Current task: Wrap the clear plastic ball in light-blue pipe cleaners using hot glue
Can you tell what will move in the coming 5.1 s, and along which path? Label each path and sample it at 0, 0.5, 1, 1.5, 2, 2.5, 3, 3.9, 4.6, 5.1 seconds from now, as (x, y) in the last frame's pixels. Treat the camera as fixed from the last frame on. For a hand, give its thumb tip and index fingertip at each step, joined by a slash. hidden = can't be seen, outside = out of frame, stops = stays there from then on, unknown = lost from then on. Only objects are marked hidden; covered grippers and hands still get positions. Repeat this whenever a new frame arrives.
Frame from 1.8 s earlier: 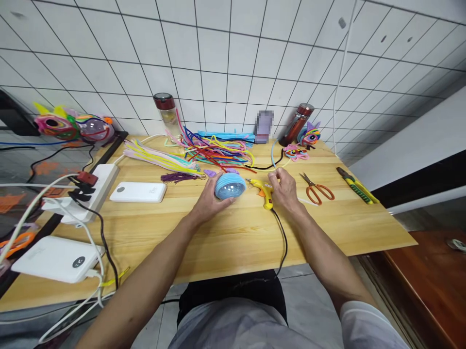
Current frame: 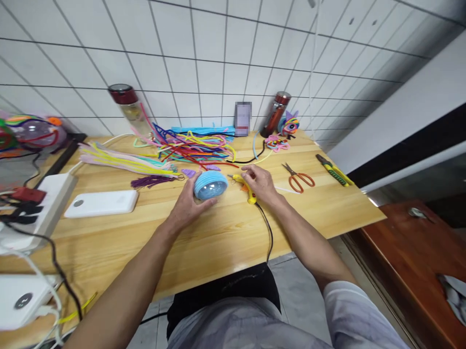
left hand: (218, 198)/(202, 171) (218, 199)/(203, 172) (217, 197)/(204, 172) (214, 193)/(203, 172) (199, 183)/(198, 174) (209, 189)/(201, 170) stops
right hand: (245, 174)/(241, 171) (243, 176)/(240, 173) (252, 166)/(251, 163) (229, 187)/(224, 169) (218, 198)/(210, 174) (235, 167)/(230, 160) (232, 177)/(226, 169) (226, 185)/(220, 176) (226, 184)/(220, 177) (228, 179)/(223, 172)

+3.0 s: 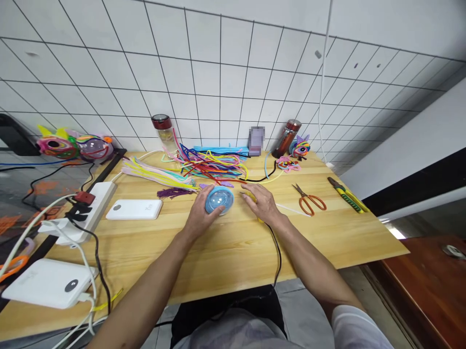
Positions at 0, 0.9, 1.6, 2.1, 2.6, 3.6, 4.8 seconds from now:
left hand: (222, 206)/(214, 187) (224, 207)/(215, 187) (222, 207)/(213, 188) (224, 206)/(216, 187) (224, 207)/(216, 187) (205, 185)/(209, 182) (218, 170)/(223, 168)
right hand: (243, 195)/(238, 187) (238, 202)/(233, 194) (237, 201)/(232, 195) (240, 197)/(235, 190) (244, 197)/(242, 190) (250, 173)/(248, 171) (241, 168)/(241, 169)

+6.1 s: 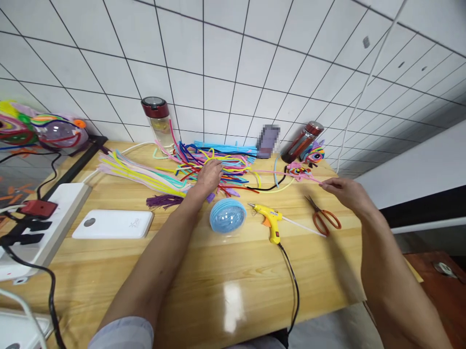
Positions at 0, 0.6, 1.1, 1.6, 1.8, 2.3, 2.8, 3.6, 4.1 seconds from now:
pink pipe cleaner: (293, 174) (289, 177) (294, 184) (294, 184) (294, 184) hidden hidden hidden hidden
pink pipe cleaner: hidden hidden hidden (234, 159) (238, 161) (271, 166) (295, 167) (283, 158) hidden
right hand: (317, 184)/(319, 188) (291, 180)/(289, 180) (249, 166)/(246, 167) (249, 164)/(248, 166) (255, 168)/(255, 170) (291, 176)/(289, 178) (311, 171)/(315, 175) (288, 167)/(292, 172) (249, 161)/(246, 159)

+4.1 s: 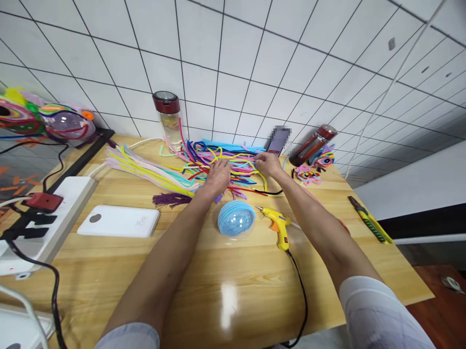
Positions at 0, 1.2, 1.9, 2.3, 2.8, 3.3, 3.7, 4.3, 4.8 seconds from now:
pink pipe cleaner: (242, 158) (305, 175) (286, 172) hidden hidden hidden hidden hidden hidden
pink pipe cleaner: hidden hidden hidden hidden hidden hidden (243, 158) (303, 175) (301, 185)
right hand: (257, 162)/(254, 160) (337, 188)/(334, 190) (295, 175)/(290, 176) (254, 159)/(250, 156) (251, 161)/(250, 159) (256, 161)/(253, 161) (260, 163)/(256, 163) (339, 185)/(336, 187) (321, 199)/(317, 199)

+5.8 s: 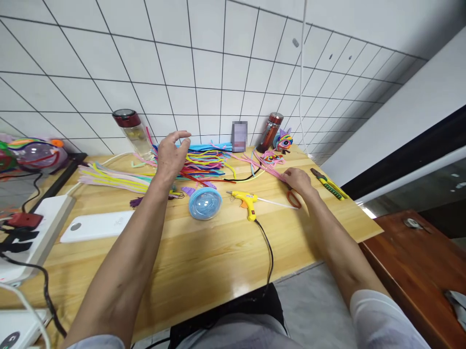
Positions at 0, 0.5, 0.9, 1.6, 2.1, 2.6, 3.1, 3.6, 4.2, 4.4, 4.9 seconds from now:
pink pipe cleaner: (273, 171) (278, 171) (257, 159) (229, 165) (221, 175) (222, 184) (226, 184) (227, 184) (231, 187) (233, 187) (235, 189)
left hand: (187, 141)/(191, 136) (187, 154)/(192, 148) (221, 172)/(228, 162) (219, 169)/(218, 182) (231, 173)/(223, 182) (237, 168)/(225, 180) (239, 175)/(234, 175) (238, 169)/(238, 169) (239, 174)/(241, 169) (240, 176)/(241, 170) (240, 178)/(239, 171)
right hand: (283, 176)/(284, 177) (290, 167)/(286, 167) (276, 171)/(273, 173) (239, 175)/(240, 177) (243, 165)/(241, 171) (241, 173)/(240, 176) (241, 177)/(240, 175) stops

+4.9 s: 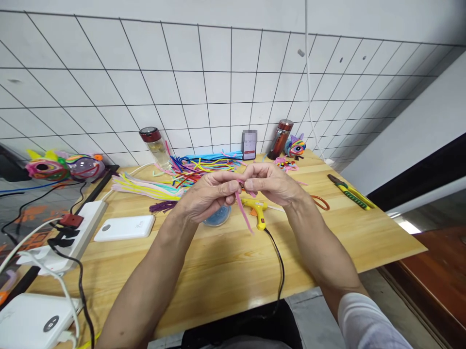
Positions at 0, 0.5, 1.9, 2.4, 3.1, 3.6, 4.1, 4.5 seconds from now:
left hand: (239, 186)/(242, 179) (242, 185)/(242, 179) (239, 176)/(237, 173) (239, 178)/(240, 172) (239, 177)/(237, 174) (239, 175)/(237, 173) (243, 178)/(237, 181) (243, 181)/(238, 181)
right hand: (244, 186)/(244, 184) (244, 188)/(244, 185) (243, 180)/(241, 179) (242, 182)/(245, 186) (243, 180)/(244, 183) (243, 176)/(245, 178) (245, 174)/(248, 176) (246, 172)/(250, 174)

